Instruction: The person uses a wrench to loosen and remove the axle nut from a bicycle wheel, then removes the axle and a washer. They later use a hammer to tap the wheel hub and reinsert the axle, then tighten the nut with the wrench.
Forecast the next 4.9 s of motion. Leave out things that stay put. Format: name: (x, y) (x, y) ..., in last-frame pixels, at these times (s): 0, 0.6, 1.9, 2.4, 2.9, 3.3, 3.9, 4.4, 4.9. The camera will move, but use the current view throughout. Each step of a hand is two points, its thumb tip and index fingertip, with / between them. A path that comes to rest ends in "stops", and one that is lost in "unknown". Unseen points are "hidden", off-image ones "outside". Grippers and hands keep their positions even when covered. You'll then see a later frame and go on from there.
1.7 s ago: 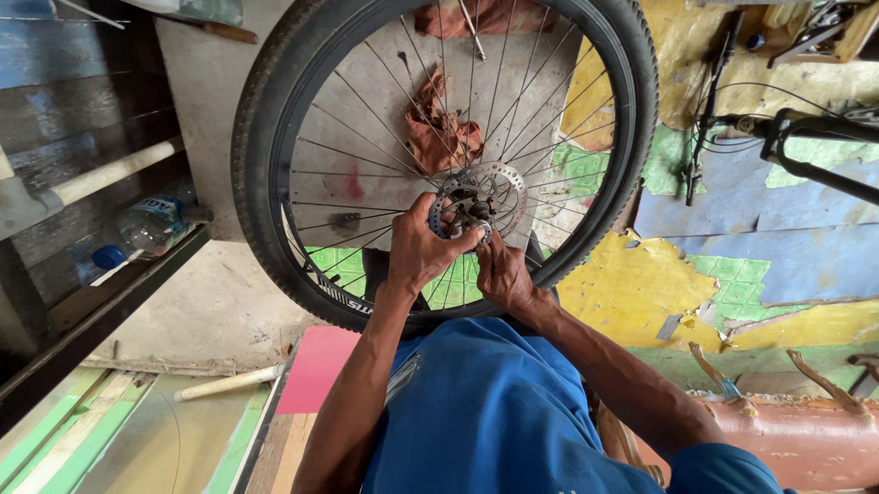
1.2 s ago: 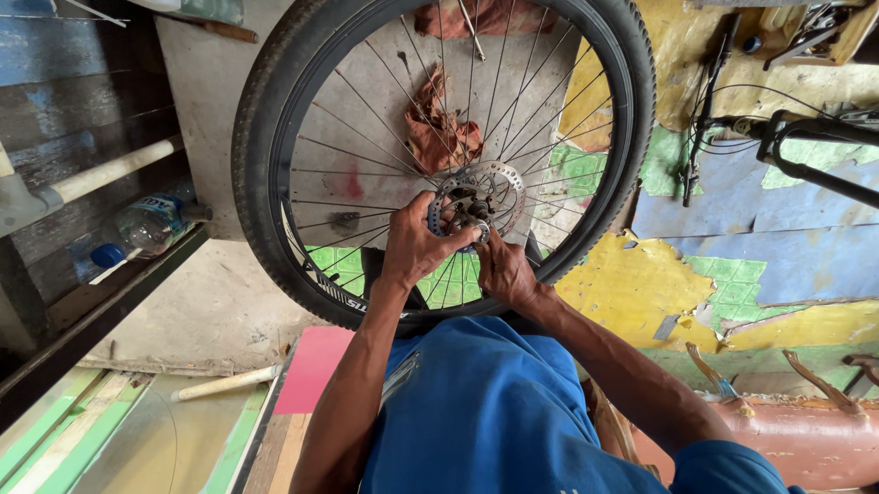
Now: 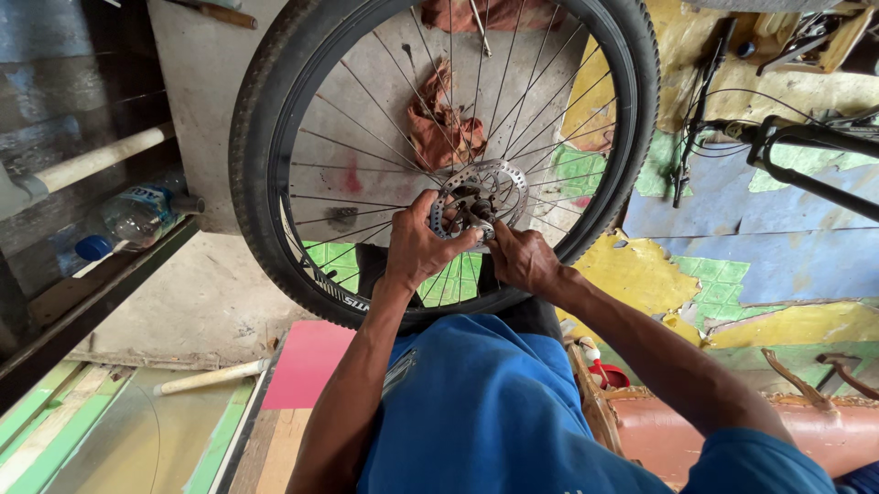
ratchet wrench with black handle: (494, 235) (510, 220) (530, 248) (540, 250) (535, 254) (534, 253) (533, 262) (531, 265) (561, 203)
left hand: (475, 232)/(451, 213) (476, 235)/(452, 216) (456, 203)/(449, 204) (447, 206)/(434, 193) (449, 201)/(437, 180) (450, 198)/(437, 171) (451, 197)/(439, 170) (454, 196)/(440, 170) (438, 192)/(402, 167)
right hand: (477, 234)/(484, 224) (490, 231)/(495, 218) (503, 253)/(524, 240) (532, 238)/(529, 242) (526, 243)/(521, 254) (525, 243)/(519, 253) (529, 246)/(528, 266) (523, 248)/(527, 265) (542, 189)/(556, 177)

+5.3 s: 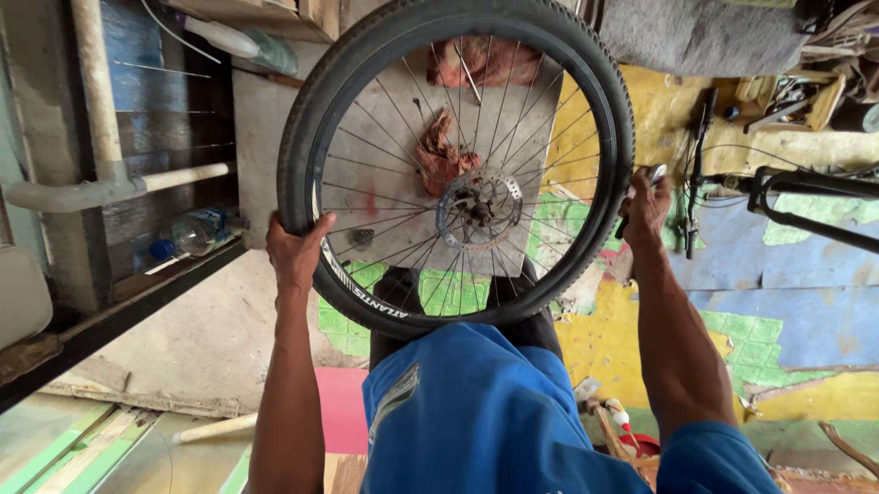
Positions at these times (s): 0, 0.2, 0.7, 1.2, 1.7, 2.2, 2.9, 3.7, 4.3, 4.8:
bicycle wheel with disc rotor: (461, 176) (461, 173) (435, 162) (260, 235) (235, 210) (149, 140) (144, 117) outside stops
ratchet wrench with black handle: (639, 200) (635, 203) (667, 162) (458, 68) (466, 122) (451, 134) (444, 147) stops
left hand: (337, 204)/(291, 195) (334, 208)/(306, 206) (225, 311)/(139, 304) (129, 479)/outside (84, 376)/outside outside outside (323, 207)/(257, 168) (481, 293)/(480, 236) (570, 343)/(551, 300)
right hand: (642, 152)/(650, 156) (634, 157)/(640, 160) (687, 107)/(671, 119) (438, 16)/(438, 34) (437, 114)/(448, 100) (399, 130)/(434, 103) (447, 179)/(457, 145) (596, 262)/(586, 265) (602, 390)/(599, 380) (684, 440)/(674, 432)

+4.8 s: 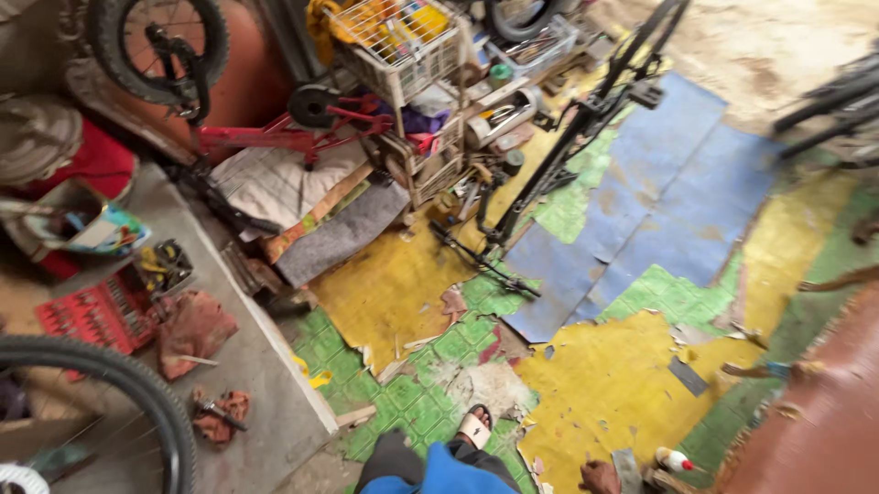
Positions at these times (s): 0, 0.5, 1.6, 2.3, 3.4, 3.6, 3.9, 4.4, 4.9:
claw hammer: hidden (466, 202) (466, 202) (466, 202) (462, 228) (467, 239) (456, 218) (346, 308) (268, 422)
left hand: (399, 459)/(372, 442) (392, 406)/(370, 401) (411, 156)/(397, 127) (402, 166)/(395, 156) (428, 178)/(417, 186) (438, 191)/(445, 197) (420, 207)/(414, 195) (316, 316)/(306, 313) outside
right hand: (568, 440)/(569, 440) (496, 356)/(498, 358) (431, 184)/(438, 186) (435, 178)/(457, 174) (423, 227)/(418, 235) (419, 260)/(418, 257) (400, 220)/(405, 224) (293, 329)/(291, 317) (184, 487)/(186, 479)

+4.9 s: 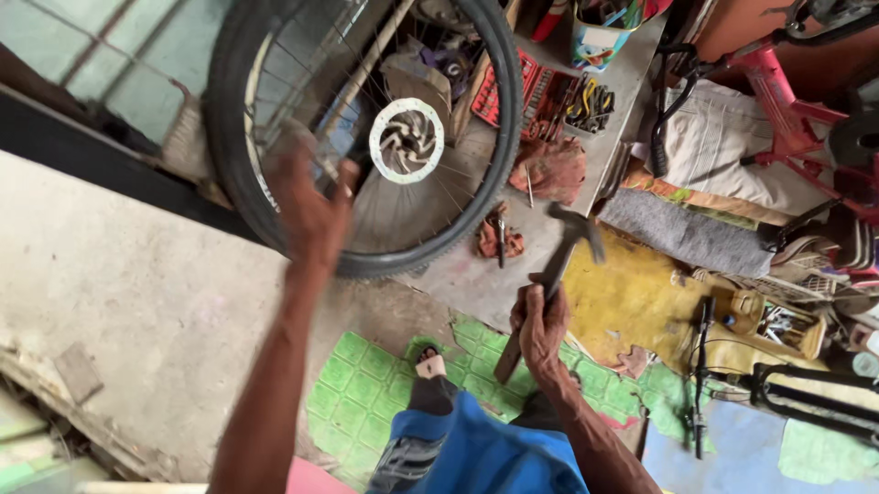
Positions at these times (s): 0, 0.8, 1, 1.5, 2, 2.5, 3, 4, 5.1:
bicycle wheel with disc rotor: (378, 126) (385, 128) (404, 124) (428, 131) (428, 133) (426, 135) (428, 135) (426, 136) (417, 135)
claw hammer: (545, 288) (473, 246) (470, 241) (471, 243) (468, 248) (468, 247) (476, 248) (498, 239) (504, 237)
left hand: (353, 164)/(306, 137) (268, 50)/(223, 15) (315, 52)/(272, 6) (381, 85)/(341, 22) (378, 98)/(339, 35) (369, 101)/(327, 43) (369, 99)/(326, 41) (369, 103)/(324, 43) (353, 104)/(307, 47)
right hand: (538, 287)/(533, 278) (474, 235)/(482, 211) (475, 228)/(482, 208) (477, 223)/(476, 217) (470, 229)/(466, 239) (469, 228)/(465, 232) (480, 232)/(474, 236) (501, 228)/(490, 233) (495, 222)/(479, 231)

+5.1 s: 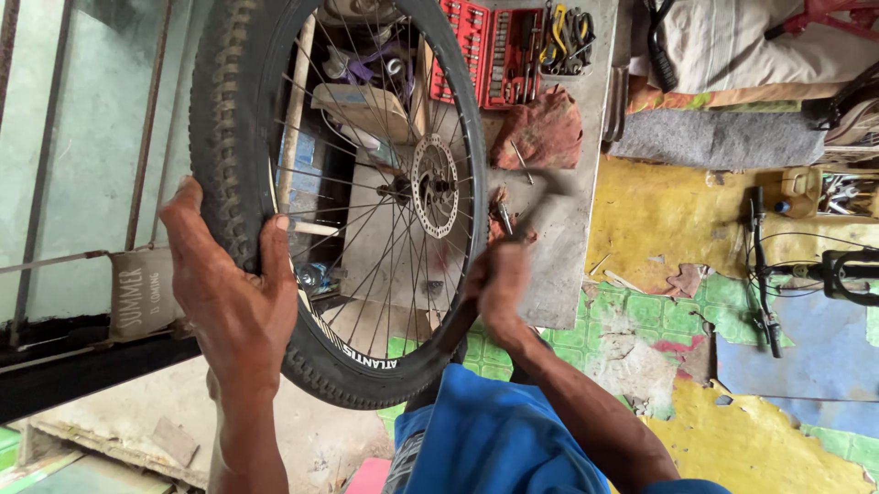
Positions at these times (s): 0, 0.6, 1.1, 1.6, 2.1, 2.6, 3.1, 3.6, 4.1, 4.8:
bicycle wheel with disc rotor: (375, 187) (375, 184) (377, 186) (376, 185) (377, 182) (349, 177) (336, 180) stops
ratchet wrench with black handle: (504, 221) (504, 221) (504, 221) (504, 221) (504, 221) (504, 221) (504, 221) (517, 198) (475, 210) (456, 217)
claw hammer: (511, 251) (479, 267) (487, 255) (505, 246) (541, 235) (584, 208) (559, 184) stops
left hand: (281, 219)/(195, 189) (272, 212)/(191, 179) (281, 214)/(195, 178) (278, 211)/(193, 180) (264, 214)/(189, 186) (200, 200)/(124, 176) (192, 209)/(126, 186) (181, 203)/(123, 184) (208, 208)/(134, 181) (199, 207)/(127, 182)
right hand: (496, 241)/(482, 254) (474, 246)/(468, 260) (489, 241)/(478, 256) (504, 234)/(494, 252) (543, 212)/(528, 222) (575, 177)/(595, 171) (528, 178)/(536, 159) (503, 190)/(511, 178) (474, 210)/(483, 204) (454, 224)/(465, 217)

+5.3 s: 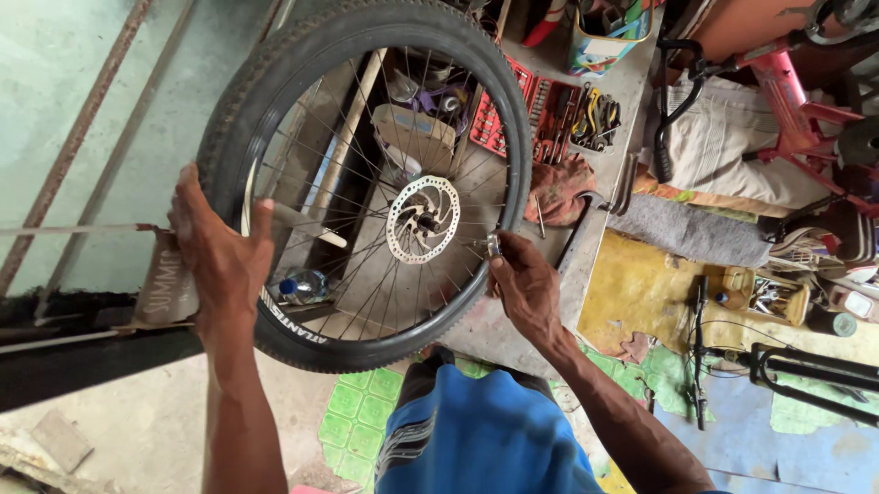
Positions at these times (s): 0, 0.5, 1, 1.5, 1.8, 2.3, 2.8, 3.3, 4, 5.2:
bicycle wheel with disc rotor: (387, 199) (382, 196) (382, 196) (382, 196) (382, 196) (387, 195) (442, 216) (518, 222) (534, 226) (544, 222)
ratchet wrench with black handle: (494, 262) (470, 296) (473, 307) (466, 317) (450, 299) (449, 285) (491, 280) (530, 277) (540, 280) (547, 277)
left hand: (271, 205)/(191, 164) (454, 273)/(450, 277) (447, 291)/(449, 281) (442, 300)/(446, 295) (395, 261)/(368, 220) (259, 161)/(192, 116) (348, 195)/(297, 133) (485, 210)/(452, 142) (516, 219)/(491, 147) (543, 219)/(520, 141)
right hand: (497, 263)/(495, 238) (465, 284)/(463, 265) (468, 292)/(463, 276) (460, 302)/(451, 278) (450, 274)/(450, 252) (456, 259)/(460, 242) (501, 254)/(504, 234) (542, 249)/(538, 231) (551, 244)/(537, 234) (556, 246)/(546, 228)

